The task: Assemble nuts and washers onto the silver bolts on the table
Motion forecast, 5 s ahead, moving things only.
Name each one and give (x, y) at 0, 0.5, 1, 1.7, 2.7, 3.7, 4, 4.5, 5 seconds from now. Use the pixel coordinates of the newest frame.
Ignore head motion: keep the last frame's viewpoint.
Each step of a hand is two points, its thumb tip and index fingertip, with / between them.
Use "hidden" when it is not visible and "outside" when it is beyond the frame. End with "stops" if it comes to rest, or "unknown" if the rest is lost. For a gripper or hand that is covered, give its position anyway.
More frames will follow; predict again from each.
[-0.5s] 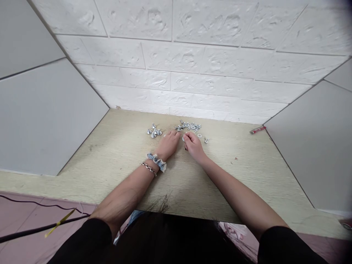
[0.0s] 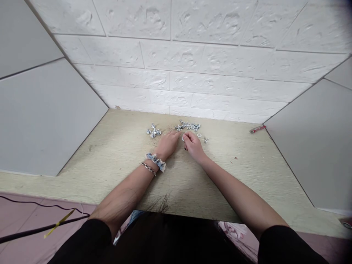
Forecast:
left hand: (178, 138)/(182, 134) (181, 135)/(187, 132) (188, 142)/(190, 135) (189, 142)/(189, 138) (189, 140)/(192, 141) (184, 133)/(186, 133) (185, 131)/(182, 141) (182, 129)/(182, 137) (182, 134)/(184, 138)

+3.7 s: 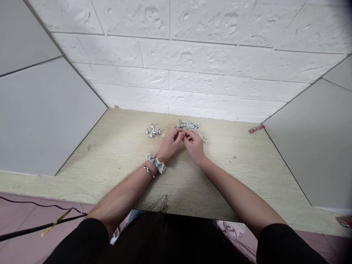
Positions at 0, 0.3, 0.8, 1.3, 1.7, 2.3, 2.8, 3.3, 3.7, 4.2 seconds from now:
left hand: (183, 133)/(185, 133) (184, 130)/(181, 141) (181, 128)/(181, 137) (181, 134)/(183, 137) (179, 132)/(182, 134) (181, 134)/(183, 136) (181, 132)/(186, 133) (181, 132)/(184, 134) (182, 132)/(183, 136) (185, 133)/(180, 139)
right hand: (182, 135)/(181, 136) (183, 135)/(180, 134) (181, 137)/(181, 129) (180, 138)/(179, 140) (179, 139)/(177, 139) (178, 142)/(176, 141) (176, 142)/(174, 142) (177, 141)/(177, 141) (182, 137)/(182, 136) (184, 136)/(184, 135)

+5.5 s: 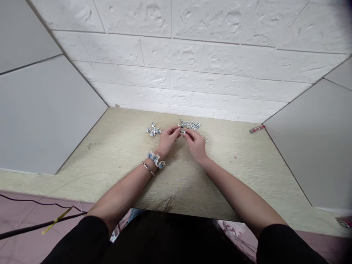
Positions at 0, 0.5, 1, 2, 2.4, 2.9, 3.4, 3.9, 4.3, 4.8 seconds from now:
left hand: (182, 129)/(182, 130) (181, 134)/(186, 131) (181, 135)/(185, 131) (182, 135)/(186, 133) (180, 134)/(185, 132) (181, 134)/(184, 132) (181, 135)/(185, 132) (181, 135)/(184, 133) (182, 136)/(186, 133) (182, 138)/(187, 136)
right hand: (184, 134)/(182, 130) (186, 134)/(182, 129) (184, 134)/(182, 131) (187, 136)/(186, 138) (184, 136)/(180, 131) (185, 136)/(186, 137) (185, 136)/(180, 132) (184, 135)/(189, 144) (186, 136)/(182, 131) (185, 137)/(181, 135)

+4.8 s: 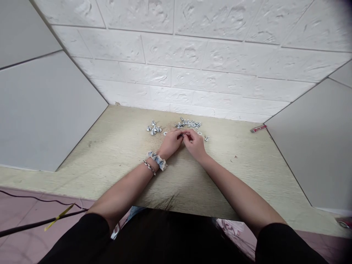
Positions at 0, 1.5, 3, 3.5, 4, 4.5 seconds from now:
right hand: (185, 136)/(182, 133) (183, 135)/(180, 132) (184, 134)/(180, 131) (184, 134)/(183, 139) (185, 134)/(181, 132) (184, 133)/(185, 140)

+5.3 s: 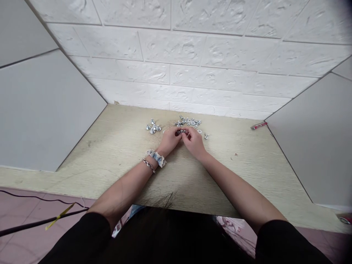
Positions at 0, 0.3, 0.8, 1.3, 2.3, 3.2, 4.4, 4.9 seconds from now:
right hand: (183, 134)/(180, 130) (182, 133)/(182, 135) (180, 135)/(177, 135) (183, 134)/(180, 132) (183, 132)/(185, 138) (183, 136)/(178, 132) (184, 134)/(184, 133) (183, 134)/(181, 133)

